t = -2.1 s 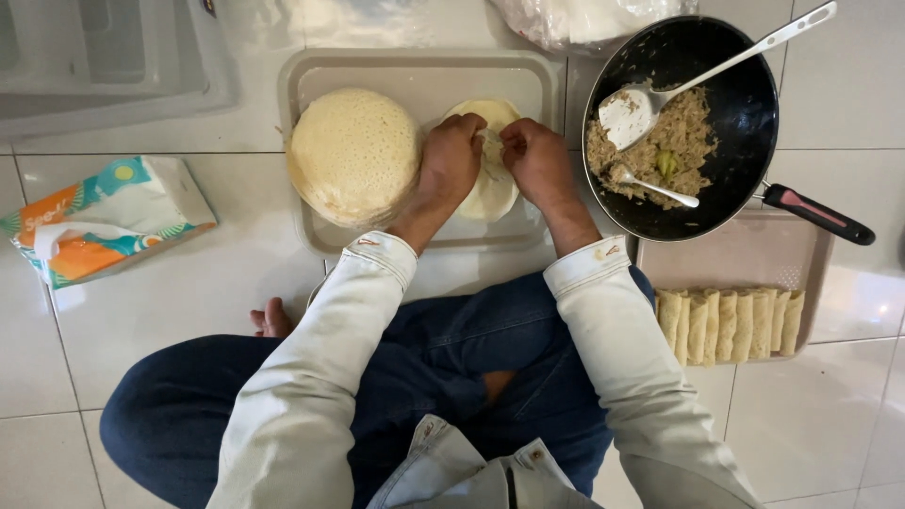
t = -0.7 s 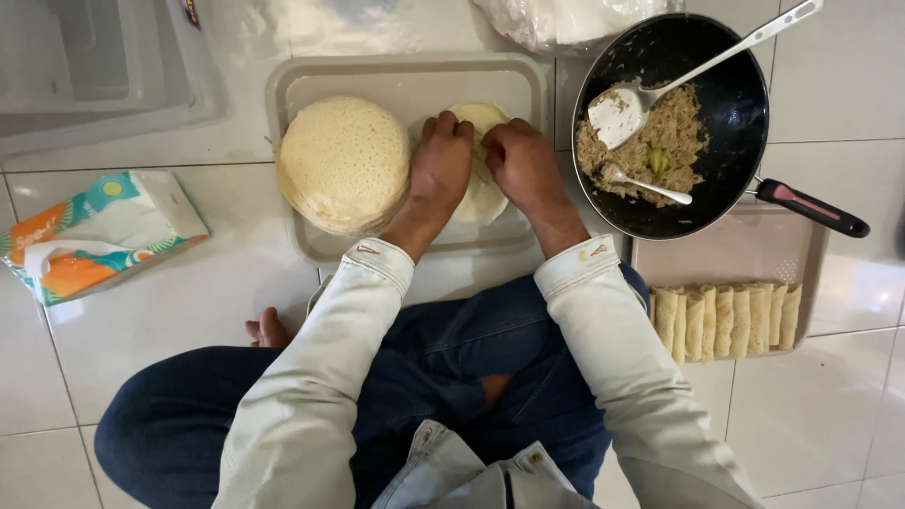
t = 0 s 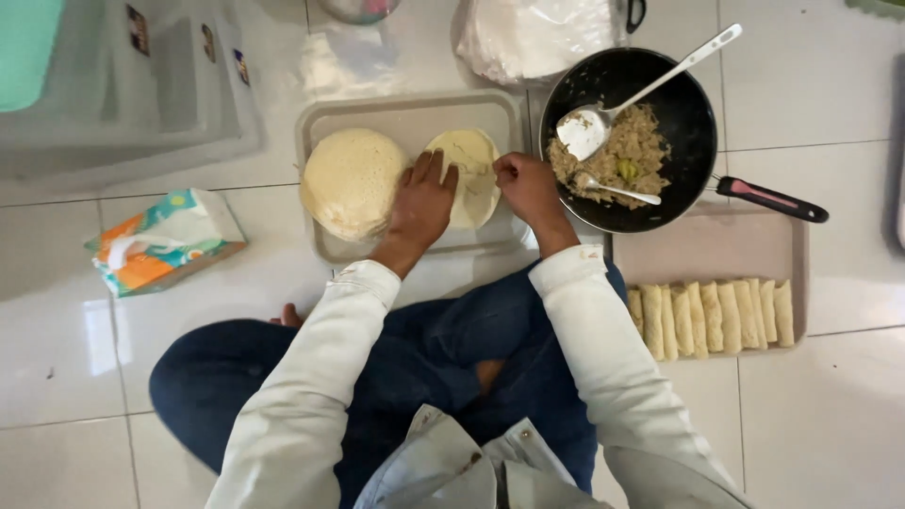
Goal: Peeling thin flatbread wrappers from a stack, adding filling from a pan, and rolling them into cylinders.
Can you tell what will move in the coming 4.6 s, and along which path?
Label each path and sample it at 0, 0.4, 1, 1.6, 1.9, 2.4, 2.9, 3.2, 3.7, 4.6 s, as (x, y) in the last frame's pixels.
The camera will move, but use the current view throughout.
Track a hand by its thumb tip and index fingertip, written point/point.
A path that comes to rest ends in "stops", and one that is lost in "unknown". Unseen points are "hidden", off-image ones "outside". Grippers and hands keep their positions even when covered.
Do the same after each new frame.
small metal spoon: (615, 191) (615, 191) (615, 191) (595, 193) (602, 202) (510, 195) (457, 204) (452, 208) (458, 207) (530, 180)
spoonful of brown filling: hidden hidden hidden hidden (587, 185) (488, 176) (437, 192) hidden hidden hidden
left hand: (443, 190)/(452, 168) (428, 220)/(436, 200) (473, 250)/(473, 234) (516, 281)/(509, 270) (502, 269)/(500, 260) (411, 239)/(411, 232) (427, 237)/(429, 223) (431, 213)/(430, 203) (444, 194)/(435, 191) (440, 203)/(441, 201)
right hand: (503, 171)/(496, 167) (511, 186)/(507, 179) (607, 156)/(601, 156) (612, 191)/(612, 188) (613, 211)/(604, 203) (521, 213)/(513, 197) (473, 214)/(467, 205) (469, 218)/(465, 208) (471, 218)/(469, 209) (539, 200)/(539, 192)

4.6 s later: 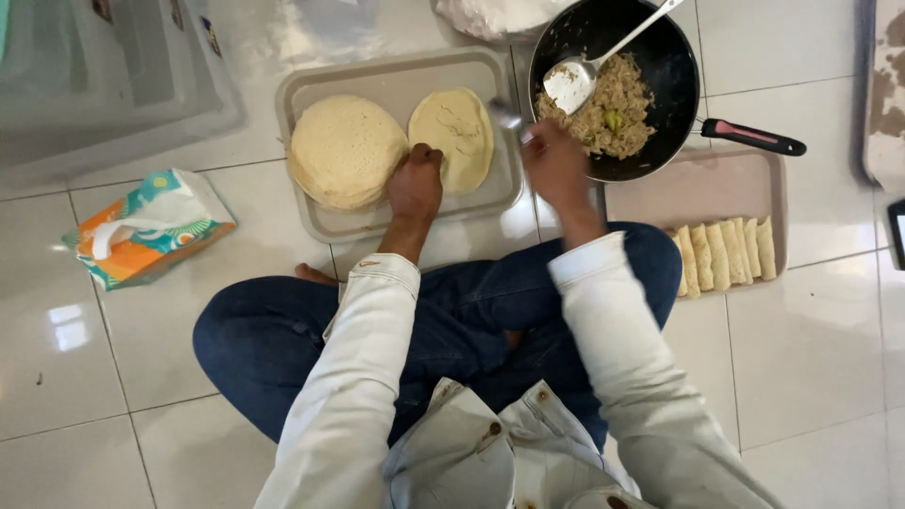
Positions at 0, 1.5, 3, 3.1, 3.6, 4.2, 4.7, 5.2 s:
small metal spoon: (518, 124) (568, 120) (561, 109) (593, 109) (582, 134) (599, 141) stops
left hand: (435, 163)/(436, 161) (425, 162)/(426, 140) (428, 166)/(439, 158) (426, 165)/(436, 160) (430, 164)/(436, 161) stops
right hand: (528, 145)/(527, 138) (560, 122)/(576, 121) (550, 119)/(553, 112) (591, 116)/(590, 106) (586, 128)/(594, 134) (461, 163)/(455, 152) (450, 170)/(456, 170) (449, 166)/(446, 164)

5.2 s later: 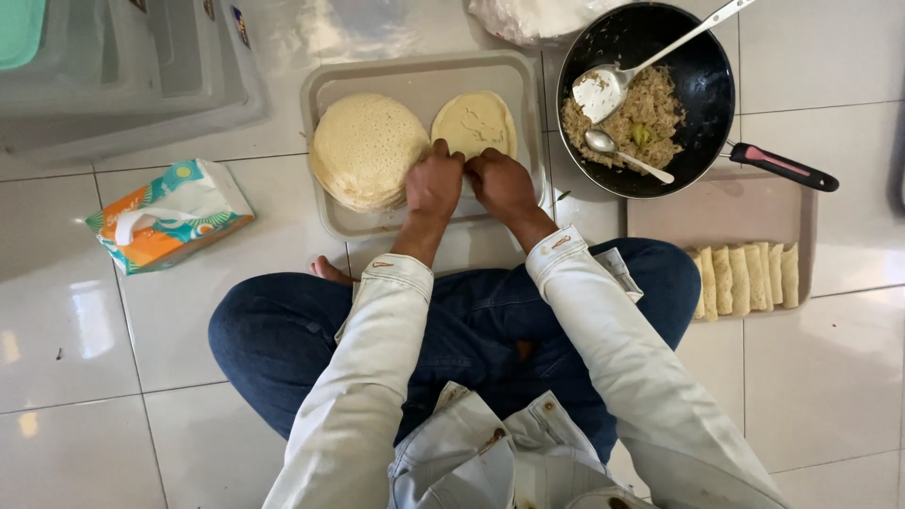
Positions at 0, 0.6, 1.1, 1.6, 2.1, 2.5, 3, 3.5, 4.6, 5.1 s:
left hand: (449, 168)/(452, 170) (455, 169)/(454, 167) (455, 175)/(455, 171) (462, 183)/(465, 180) (429, 193)/(431, 192) (428, 197)/(428, 195) (437, 188)/(445, 174) (445, 177)/(451, 172) (471, 168)/(476, 157) (457, 138)/(463, 131)
right hand: (470, 171)/(468, 169) (472, 162)/(471, 160) (467, 165)/(468, 163) (508, 154)/(510, 147) (478, 199)/(475, 191) (471, 198)/(471, 198) (468, 194)/(476, 195) (484, 174)/(485, 170) (492, 160)/(495, 157) (487, 159)/(486, 149)

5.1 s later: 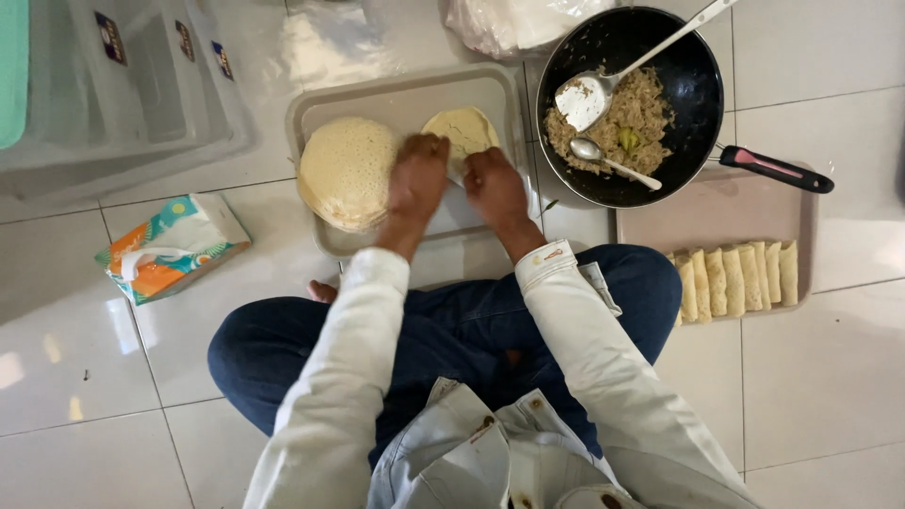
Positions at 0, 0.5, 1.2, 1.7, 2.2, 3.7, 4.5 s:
left hand: (439, 154)/(444, 146) (409, 128)/(413, 137) (408, 127)/(410, 130) (410, 136)/(414, 137) (410, 132)/(414, 132) (437, 167)/(449, 162) (430, 187)/(430, 193)
right hand: (469, 173)/(469, 163) (457, 184)/(449, 163) (455, 185)/(446, 166) (455, 185)/(448, 164) (483, 168)/(482, 160) (480, 178)/(482, 167) (471, 202)/(468, 201)

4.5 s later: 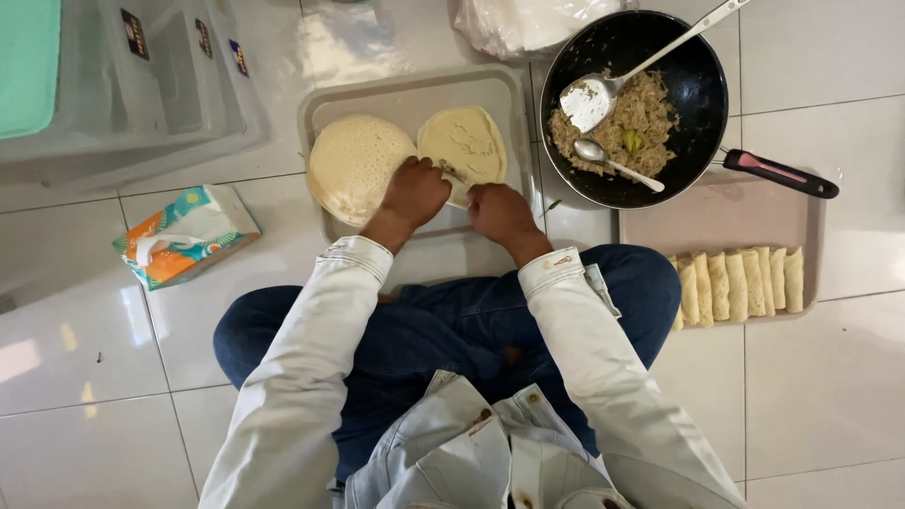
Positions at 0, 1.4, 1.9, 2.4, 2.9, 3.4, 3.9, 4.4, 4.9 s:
left hand: (434, 188)/(434, 193) (452, 146)/(451, 145) (473, 121)/(470, 122) (475, 118)/(464, 126) (472, 122)/(462, 127) (468, 112)/(467, 126) (475, 121)/(472, 121) (472, 102)/(467, 107) (466, 107)/(470, 110)
right hand: (473, 203)/(471, 202) (471, 151)/(470, 143) (488, 133)/(488, 129) (495, 136)/(494, 133) (493, 135)/(491, 128) (486, 138)/(483, 129) (489, 134)/(484, 128) (501, 134)/(501, 126) (489, 128)/(496, 116)

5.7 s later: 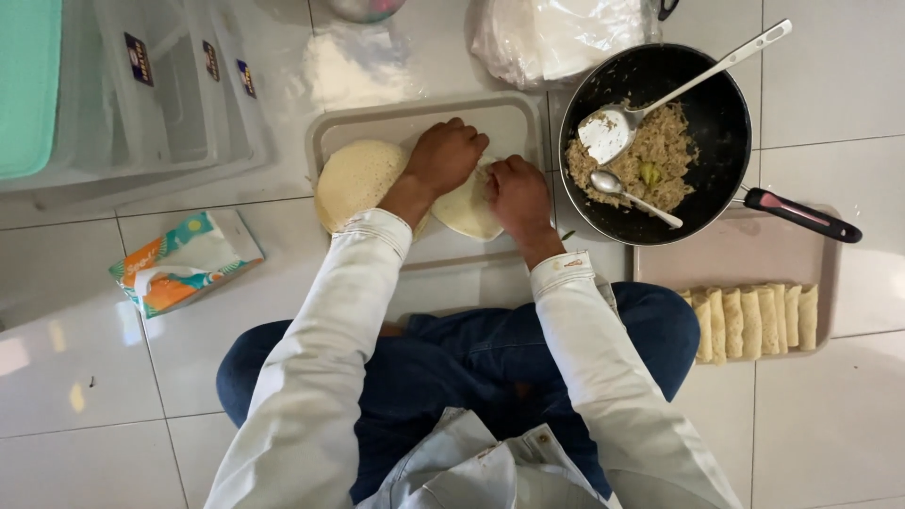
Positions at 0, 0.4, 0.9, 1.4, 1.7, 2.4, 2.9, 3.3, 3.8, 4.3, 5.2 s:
left hand: (480, 152)/(474, 148) (480, 156)/(473, 160) (501, 190)/(511, 180) (494, 199)/(503, 191) (456, 152)/(460, 147) (443, 153)/(442, 144) (450, 159)/(450, 150) (450, 182)/(461, 141) (462, 202)/(477, 175) (459, 193)/(463, 165) (479, 132)/(470, 137)
right hand: (489, 176)/(493, 171) (505, 169)/(507, 153) (519, 198)/(528, 194) (515, 190)/(519, 188) (503, 194)/(506, 185) (504, 193)/(506, 182) (503, 193)/(505, 182) (505, 194)/(504, 180) (503, 194)/(505, 181) (503, 195)/(498, 184) (508, 179)/(509, 156)

